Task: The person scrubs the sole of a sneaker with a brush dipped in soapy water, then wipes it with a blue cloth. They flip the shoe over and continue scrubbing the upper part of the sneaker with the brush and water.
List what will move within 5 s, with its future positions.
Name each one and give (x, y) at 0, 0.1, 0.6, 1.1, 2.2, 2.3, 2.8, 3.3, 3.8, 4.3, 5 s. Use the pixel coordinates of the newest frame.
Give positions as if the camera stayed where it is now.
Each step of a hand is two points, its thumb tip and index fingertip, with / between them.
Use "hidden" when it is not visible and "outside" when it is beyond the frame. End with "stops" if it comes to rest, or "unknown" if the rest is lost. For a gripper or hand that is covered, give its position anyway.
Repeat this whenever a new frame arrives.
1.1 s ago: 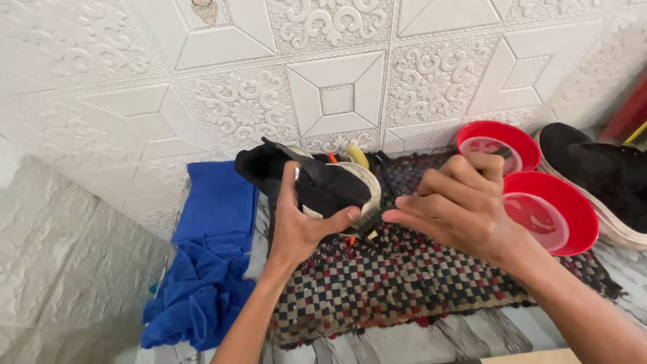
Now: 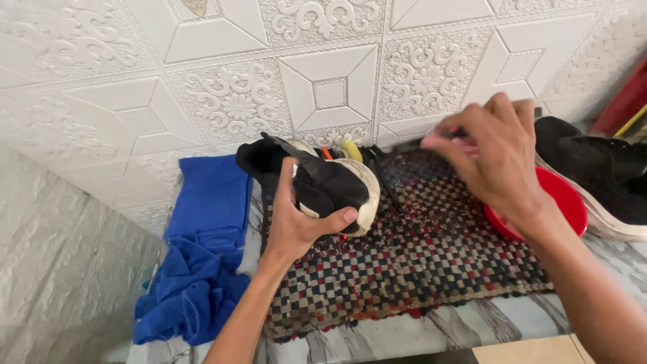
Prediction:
long black scrubbing brush: (473, 129) (484, 115) (519, 135) (564, 205) (441, 198) (440, 197) (440, 198) (429, 192) (428, 184) (409, 196) (430, 152)
left hand: (352, 209)/(319, 176) (349, 205)/(318, 175) (333, 202)/(308, 159) (331, 192)/(305, 168) (357, 213)/(324, 185) (357, 214)/(322, 182) (354, 214)/(322, 180) (352, 213)/(320, 182) (347, 209)/(318, 180) (336, 209)/(307, 181) (336, 213)/(302, 167)
right hand: (423, 149)/(444, 130) (461, 118)/(476, 105) (522, 142)/(510, 134) (572, 217)/(570, 199) (378, 217)/(396, 209) (382, 208)/(401, 209) (378, 218)/(393, 206) (378, 217)/(389, 201) (383, 210)/(391, 190) (359, 222)/(374, 206) (380, 181)/(394, 162)

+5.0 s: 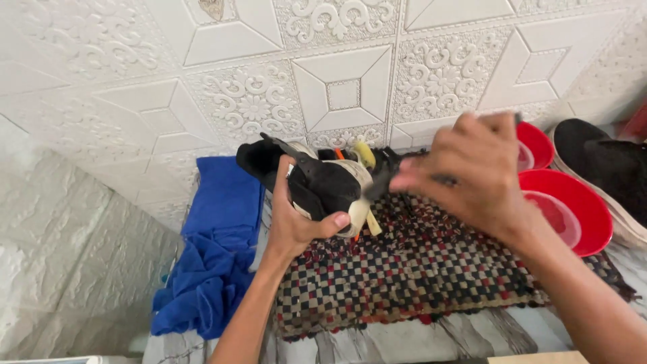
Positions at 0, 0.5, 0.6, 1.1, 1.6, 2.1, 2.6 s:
black sneaker with white sole: (310, 185) (307, 185) (307, 185) (303, 182) (302, 182) (287, 181) (275, 178)
long black scrubbing brush: (441, 157) (450, 148) (431, 174) (435, 167) (425, 163) (414, 201) (386, 227)
left hand: (346, 215)/(313, 168) (343, 215)/(309, 172) (346, 214)/(311, 169) (342, 204)/(306, 166) (325, 199)/(299, 170) (285, 184)/(275, 171) (276, 182)/(271, 170)
right hand: (391, 184)/(406, 165) (396, 163)/(419, 157) (379, 198)/(395, 183) (379, 190)/(401, 177) (400, 175)/(412, 152) (421, 209)/(423, 190) (305, 335)/(298, 316)

